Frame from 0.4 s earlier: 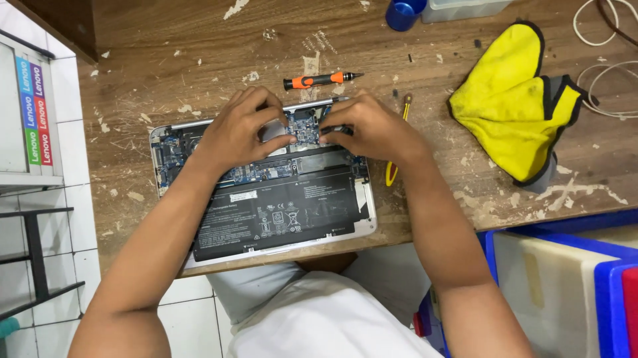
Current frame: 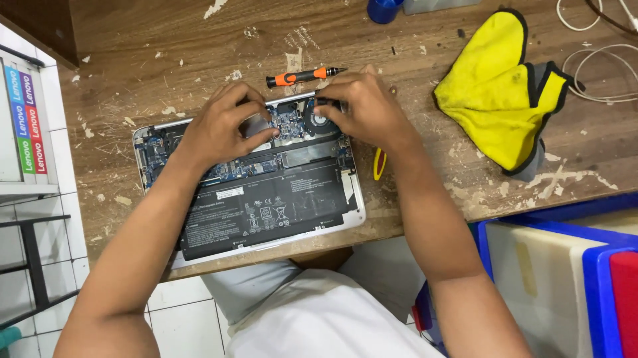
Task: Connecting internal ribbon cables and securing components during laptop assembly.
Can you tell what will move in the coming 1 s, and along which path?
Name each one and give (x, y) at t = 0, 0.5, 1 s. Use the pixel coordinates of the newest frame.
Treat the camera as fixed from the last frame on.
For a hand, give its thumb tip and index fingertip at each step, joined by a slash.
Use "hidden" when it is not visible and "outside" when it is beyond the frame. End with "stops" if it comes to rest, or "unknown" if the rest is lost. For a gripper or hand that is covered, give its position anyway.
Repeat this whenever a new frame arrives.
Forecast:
small black strip-shaped laptop part: (327, 102) (355, 98) (346, 114)
left hand: (276, 136)/(264, 121) (282, 153)/(274, 135) (283, 167)/(279, 145)
right hand: (314, 114)/(317, 101) (346, 111)/(351, 91) unknown

